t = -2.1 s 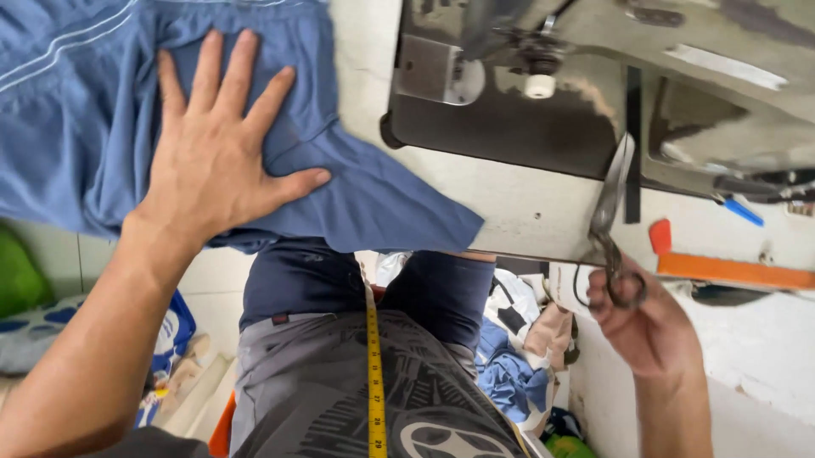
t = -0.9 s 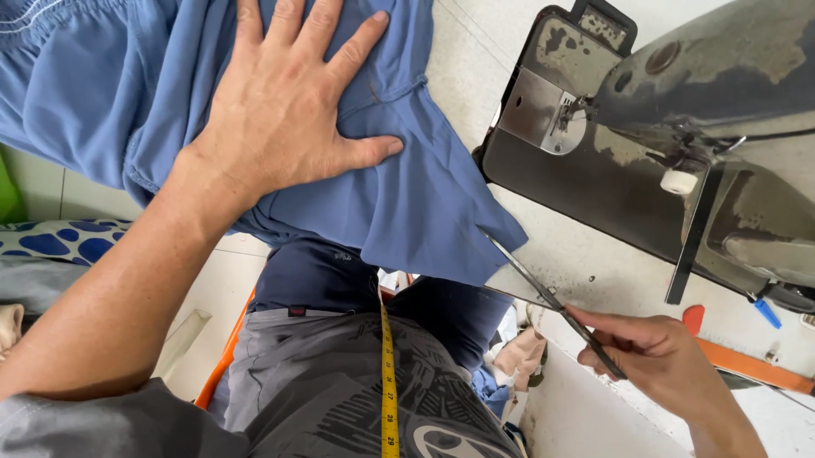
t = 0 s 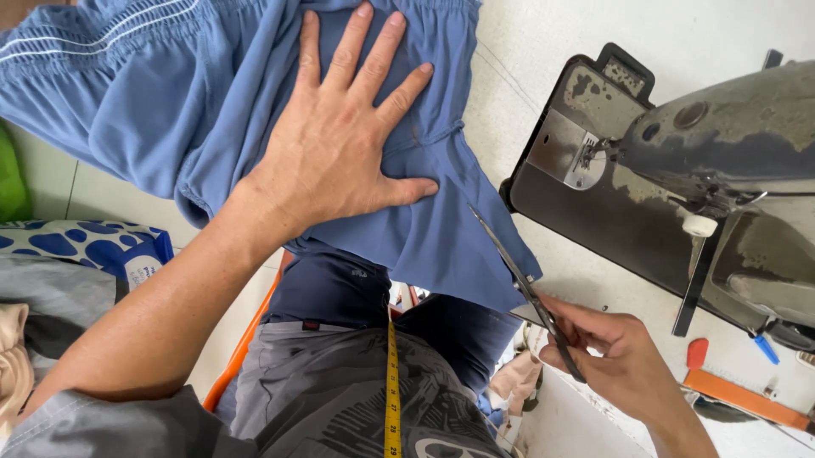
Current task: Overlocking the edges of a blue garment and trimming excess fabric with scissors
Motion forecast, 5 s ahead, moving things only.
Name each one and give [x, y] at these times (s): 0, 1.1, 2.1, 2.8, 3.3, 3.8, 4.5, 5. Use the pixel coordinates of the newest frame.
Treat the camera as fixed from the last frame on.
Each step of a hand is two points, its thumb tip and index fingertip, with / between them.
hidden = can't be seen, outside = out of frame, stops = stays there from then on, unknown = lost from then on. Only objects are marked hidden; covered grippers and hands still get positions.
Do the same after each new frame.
blue garment: [274, 134] [264, 126] [264, 118] [266, 106] [274, 85] [269, 73] [314, 94] [356, 115]
metal tailor scissors: [528, 293] [502, 248] [496, 265] [479, 258] [457, 239] [432, 205] [473, 300] [488, 352]
left hand: [436, 191]/[429, 65] [438, 199]/[421, 69] [416, 201]/[392, 98] [411, 214]/[385, 74] [415, 230]/[366, 82] [416, 241]/[364, 82] [444, 370]/[432, 260] outside
right hand: [541, 356]/[536, 298] [510, 310]/[512, 254] [519, 328]/[512, 279] [491, 323]/[491, 264] [460, 306]/[468, 248] [431, 268]/[435, 216] [476, 357]/[472, 314] [486, 414]/[500, 366]

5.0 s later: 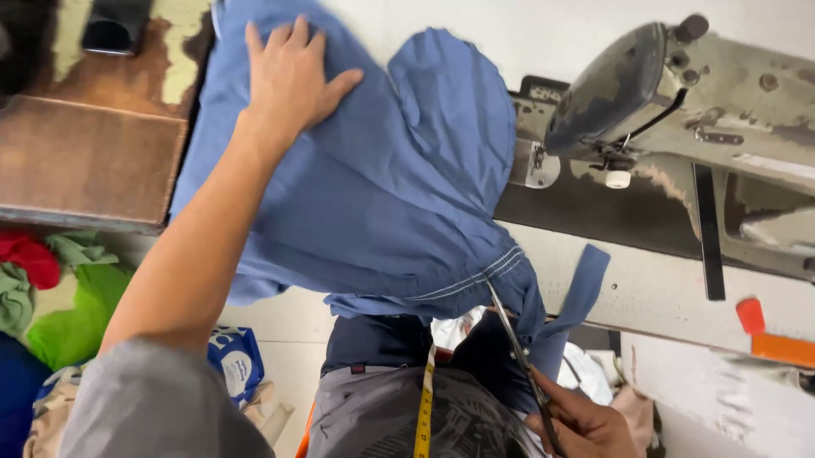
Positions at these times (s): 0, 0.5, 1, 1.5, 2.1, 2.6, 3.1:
blue garment: [357, 184] [368, 177] [336, 186] [339, 181] [338, 175] [336, 183] [333, 179]
metal tailor scissors: [520, 356] [512, 360] [494, 311] [496, 319] [490, 318] [485, 320] [481, 325]
left hand: [360, 74]/[320, 38] [449, 110]/[442, 77] [443, 271]/[426, 181] [442, 259]/[425, 173] [440, 266]/[423, 180] [442, 270]/[428, 186] [442, 284]/[426, 190]
right hand: [530, 417]/[537, 369] [520, 418]/[525, 368] [498, 372]/[503, 321] [506, 386]/[514, 339] [485, 381]/[503, 333] [475, 380]/[495, 329] [488, 380]/[484, 342]

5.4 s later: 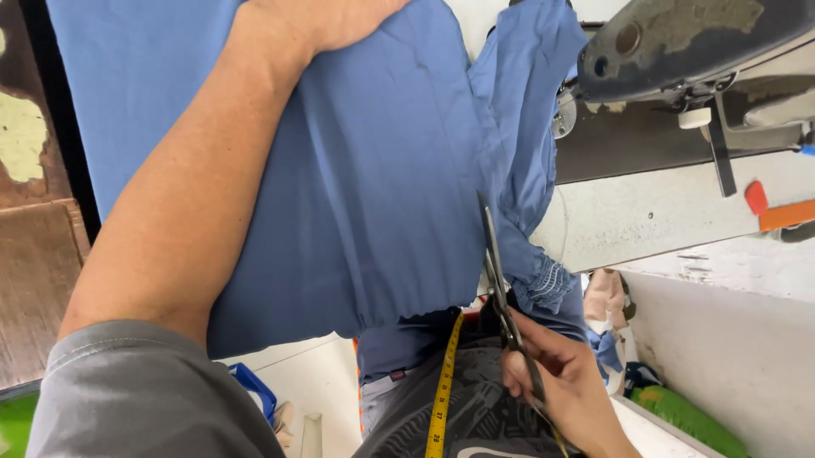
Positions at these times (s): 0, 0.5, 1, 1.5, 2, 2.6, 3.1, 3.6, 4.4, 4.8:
blue garment: hidden hidden [315, 155] [316, 139] [318, 134] [321, 132] [316, 136] [306, 201] stops
metal tailor scissors: [502, 305] [506, 275] [503, 231] [494, 188] [486, 151] [465, 102] [456, 70] [508, 268] [507, 252] [494, 209]
right hand: [510, 352]/[500, 305] [521, 330]/[509, 290] [518, 287]/[501, 257] [505, 233]/[490, 217] [494, 188]/[485, 177] [470, 133]/[460, 131] [454, 100]/[451, 96] [526, 325]/[522, 282] [524, 312]/[519, 265] [508, 262]/[503, 225]

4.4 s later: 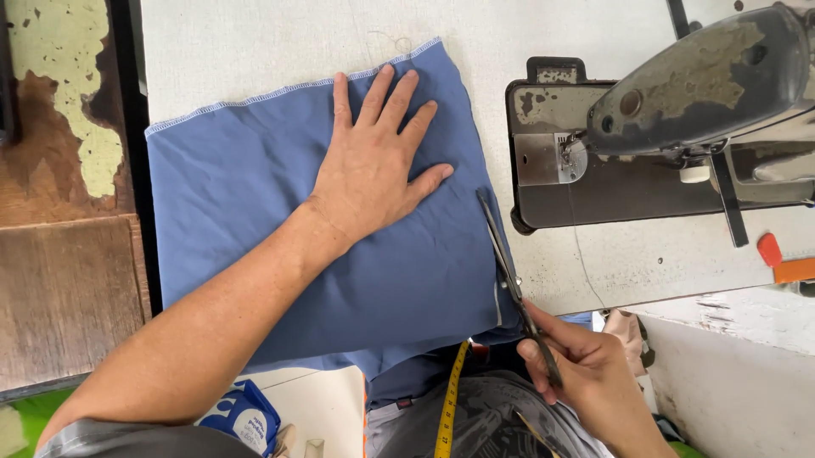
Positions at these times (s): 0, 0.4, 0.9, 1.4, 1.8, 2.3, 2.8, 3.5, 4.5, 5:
blue garment: [331, 223] [334, 226] [338, 223] [337, 221] [338, 225] [339, 226] [316, 253] [304, 267] [339, 389] outside
metal tailor scissors: [513, 286] [502, 244] [495, 211] [485, 179] [474, 154] [469, 134] [548, 239] [533, 251] [715, 245] [715, 245]
left hand: [452, 168]/[431, 102] [451, 167]/[428, 100] [451, 169]/[428, 95] [451, 171]/[423, 103] [451, 173]/[424, 107] [450, 173]/[425, 105] [415, 232]/[433, 217] [404, 262]/[417, 264] unknown
right hand: [527, 345]/[524, 299] [513, 295]/[510, 260] [502, 258]/[501, 225] [488, 226]/[489, 196] [477, 197]/[478, 170] [471, 174]/[473, 152] [583, 276]/[542, 248] [582, 299]/[544, 256] [432, 429]/[424, 373] [620, 365]/[602, 360]

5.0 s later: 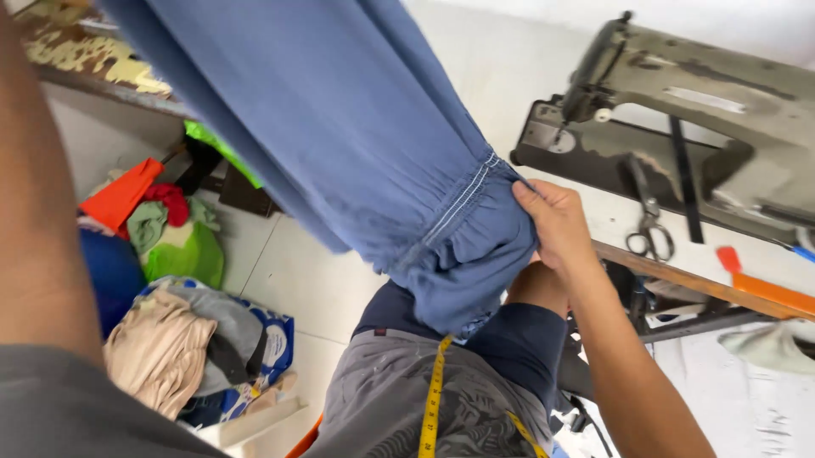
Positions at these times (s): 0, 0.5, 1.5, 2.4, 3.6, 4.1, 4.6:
blue garment: [369, 159] [283, 204] [169, 192] outside outside outside [73, 10]
right hand: [514, 183]/[508, 186] [503, 283]/[515, 297] outside/[118, 1] [262, 92]/[263, 117] [38, 17]/[36, 20] outside [97, 13]/[99, 20]

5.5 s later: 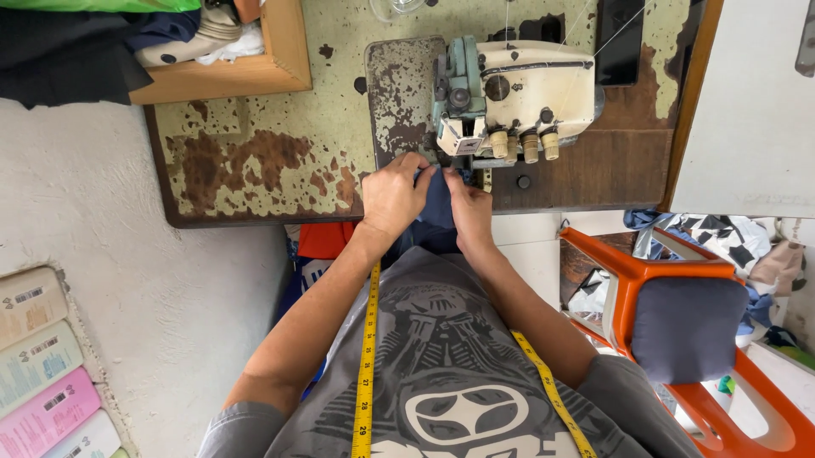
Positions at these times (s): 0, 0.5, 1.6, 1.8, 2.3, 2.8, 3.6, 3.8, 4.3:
blue garment: [437, 204] [436, 206] [425, 206] [416, 223] [412, 231] [410, 229] [399, 200] [399, 197] [401, 187]
left hand: [432, 173]/[423, 169] [435, 168]/[426, 164] [415, 242]/[395, 252] [394, 252]/[390, 258] [367, 254]/[365, 274] [358, 242]/[357, 268] [346, 207]/[343, 236] [364, 214]/[349, 238] [381, 229]/[356, 226]
right hand: [449, 174]/[444, 201] [449, 199]/[448, 205] [437, 230]/[444, 239] [446, 254]/[450, 266] [461, 254]/[458, 268] [454, 263]/[457, 280] [443, 236]/[450, 257] [440, 230]/[451, 252] [437, 216]/[443, 233]

